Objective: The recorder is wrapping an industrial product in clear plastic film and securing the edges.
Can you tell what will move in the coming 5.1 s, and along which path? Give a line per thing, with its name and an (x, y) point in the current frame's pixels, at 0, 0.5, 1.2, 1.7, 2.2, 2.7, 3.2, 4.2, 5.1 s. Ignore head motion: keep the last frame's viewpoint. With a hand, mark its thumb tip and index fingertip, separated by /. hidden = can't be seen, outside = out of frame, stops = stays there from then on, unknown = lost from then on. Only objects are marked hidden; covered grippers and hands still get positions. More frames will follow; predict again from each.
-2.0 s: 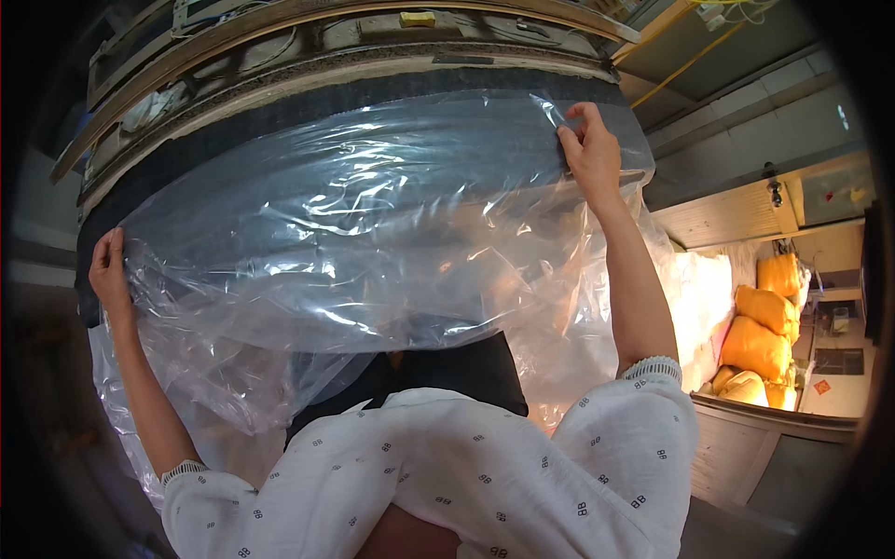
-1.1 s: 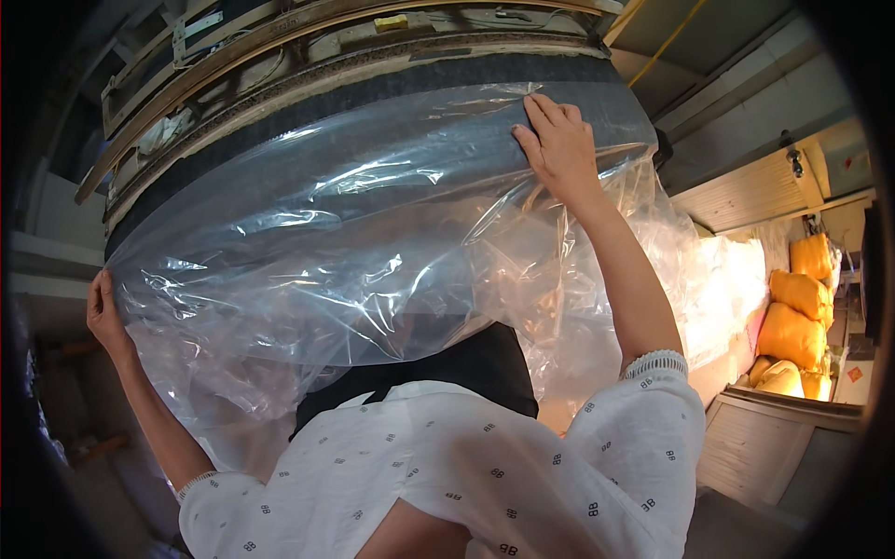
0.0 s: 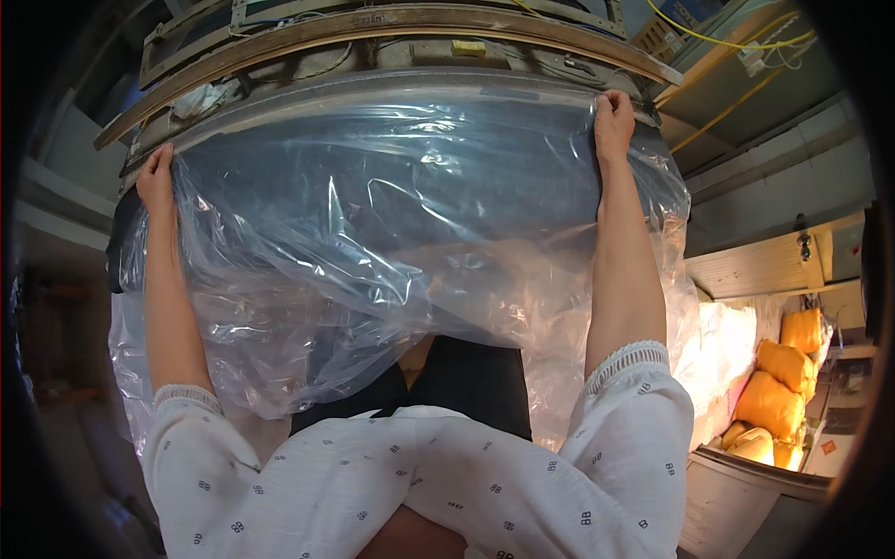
clear plastic film sheet: (385, 224) (390, 212) (386, 204) (371, 291) (456, 307) (518, 289) (432, 293) (511, 265) (336, 267)
left hand: (167, 148)/(168, 147) (171, 139)/(164, 148) (130, 151)/(133, 147) (64, 374)/(66, 363) (485, 184)/(494, 157) (534, 157)/(534, 149) (89, 201)/(87, 191) (149, 183)/(148, 178) (127, 184)/(129, 183)
right hand: (603, 96)/(604, 97) (600, 91)/(611, 95) (624, 103)/(622, 111) (521, 183)/(516, 174) (538, 227)/(541, 197) (617, 175)/(616, 156) (584, 316)/(586, 314) (709, 200)/(725, 186) (575, 113)/(566, 121)

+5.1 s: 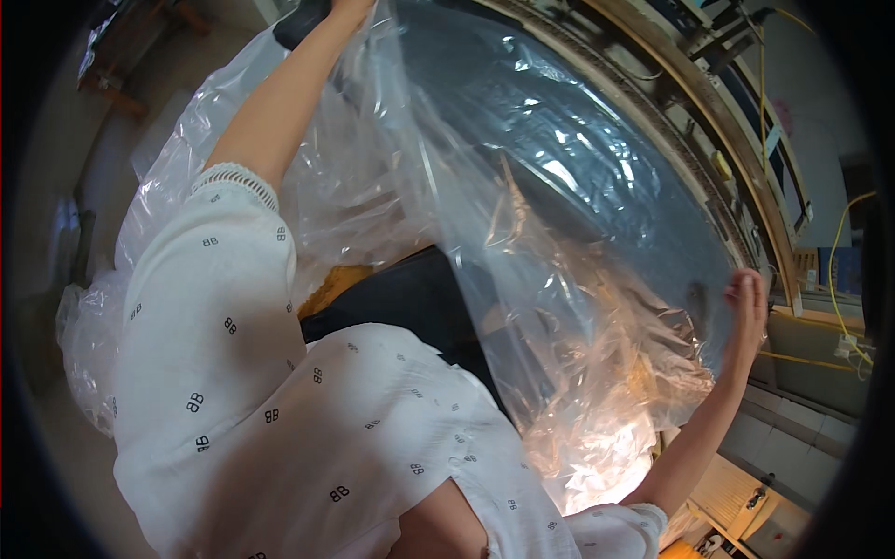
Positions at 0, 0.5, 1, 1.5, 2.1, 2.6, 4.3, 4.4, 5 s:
clear plastic film sheet: (517, 210) (511, 180) (519, 196) (508, 244) (562, 298) (613, 266) (611, 286) (612, 286) (540, 262)
left hand: outside outside outside outside outside outside outside outside (229, 18)/(237, 21)
right hand: (749, 278)/(738, 277) (558, 296)/(574, 278) (510, 279)/(505, 289) (569, 433)/(567, 425) (645, 508)/(656, 500) (713, 411)/(740, 421) (729, 357)/(738, 362) (734, 359)/(743, 365) (722, 338)/(739, 340)

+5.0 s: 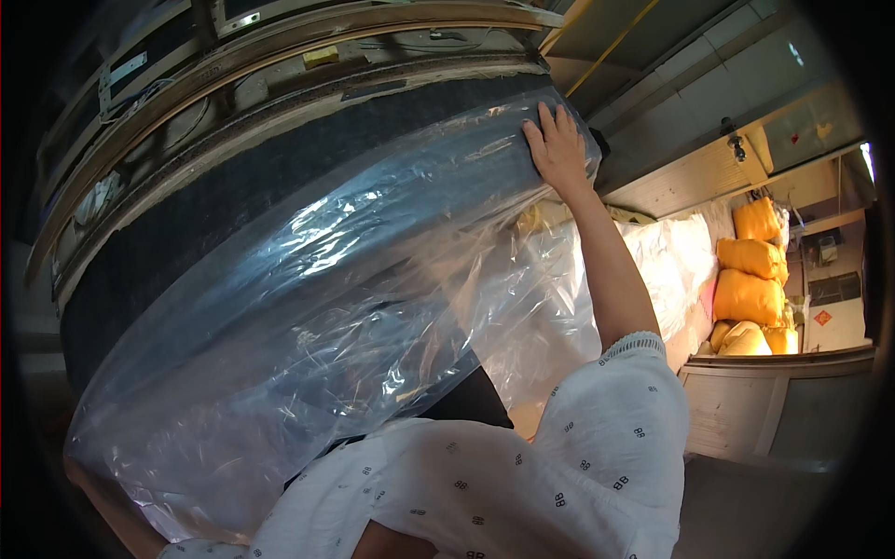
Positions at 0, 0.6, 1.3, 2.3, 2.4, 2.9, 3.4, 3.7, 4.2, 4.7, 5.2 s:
clear plastic film sheet: (336, 300) (308, 341) (259, 299) (242, 280) (233, 285) (225, 289) (207, 300) (205, 323) (303, 284) (348, 272) (360, 310)
right hand: (526, 129)/(546, 106) (387, 217)/(369, 191) (549, 39)/(553, 35) (537, 45)/(538, 49) (546, 38)/(536, 38) (538, 44)/(553, 41) (570, 110)/(582, 93) (565, 110)/(575, 92) (481, 166)/(484, 124) (522, 126)/(537, 102) (528, 88)/(526, 82)

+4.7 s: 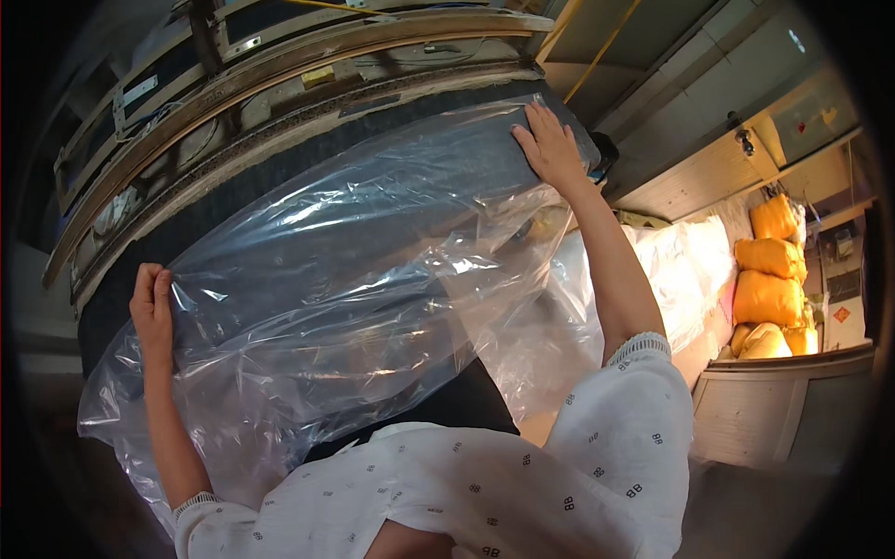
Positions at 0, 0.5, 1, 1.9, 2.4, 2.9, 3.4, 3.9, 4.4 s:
clear plastic film sheet: (350, 279) (354, 308) (317, 286) (319, 282) (321, 278) (295, 314) (206, 337) (238, 322) (322, 286)
left hand: (166, 279)/(162, 283) (154, 416)/(146, 414) (103, 260)/(104, 261) (102, 254)/(101, 259) (131, 323)/(108, 300) (140, 438)/(140, 417) unknown
right hand: (516, 134)/(531, 111) (522, 98)/(520, 91) (482, 71)/(485, 71) (490, 55)/(502, 69) (477, 104)/(477, 108) (448, 111)/(452, 87) (306, 299)/(304, 290) (384, 333)/(386, 320) (612, 258)/(610, 247)

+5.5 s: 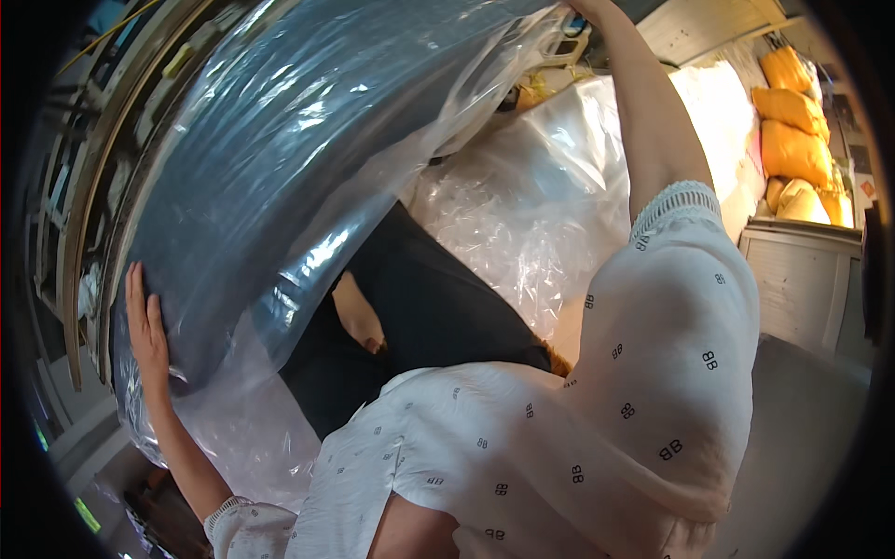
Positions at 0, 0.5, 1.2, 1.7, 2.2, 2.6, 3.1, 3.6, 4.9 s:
clear plastic film sheet: (308, 161) (301, 156) (336, 87) stops
clear plastic film sheet: hidden (592, 176) (644, 198) (641, 240) (221, 405) (270, 411) (231, 410) (221, 413) (190, 505)
left hand: (142, 296)/(136, 269) (134, 293)/(124, 266) (201, 206)/(198, 169) (546, 272)/(550, 275) (59, 362)/(50, 338) (203, 465)/(197, 462) (125, 380)/(117, 374) (123, 399)/(124, 401) (117, 503)/(118, 510)
right hand: outside (558, 154)/(576, 160) (744, 250)/(737, 247) (634, 196)/(659, 152) (360, 511)/(326, 480) (183, 401)/(148, 390) (213, 359)/(179, 337) (208, 335)/(219, 329) (113, 476)/(96, 467)

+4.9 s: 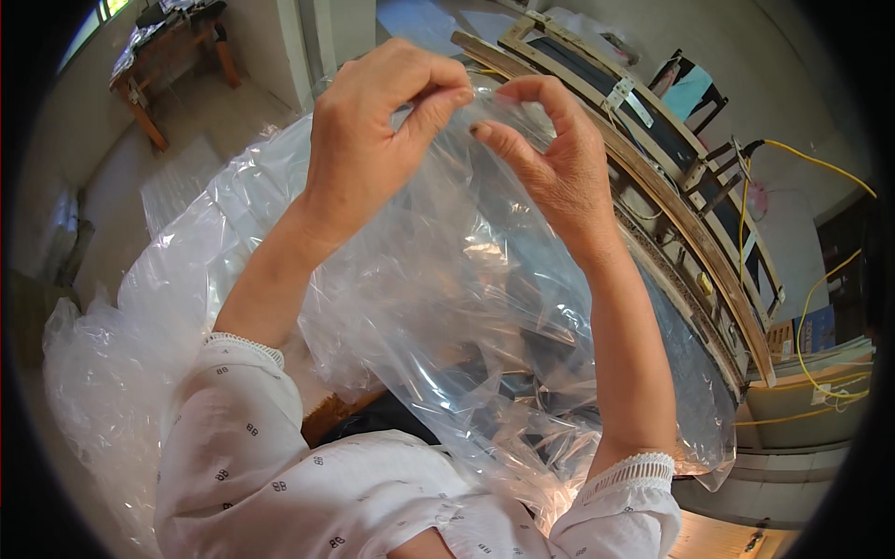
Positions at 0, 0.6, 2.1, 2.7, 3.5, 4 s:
clear plastic film sheet: (461, 300) (437, 311) (507, 363) (475, 340) (569, 408) (550, 378)
left hand: (460, 96)/(451, 88) (443, 116)/(435, 89) (420, 85)/(418, 88) (431, 90)/(430, 90) (404, 76)/(403, 73) (336, 58)/(332, 55)
right hand: (496, 129)/(518, 104) (479, 125)/(457, 95) (732, 381)/(740, 376) (604, 282)/(599, 276) (709, 514)/(709, 512) (676, 422)/(693, 403)

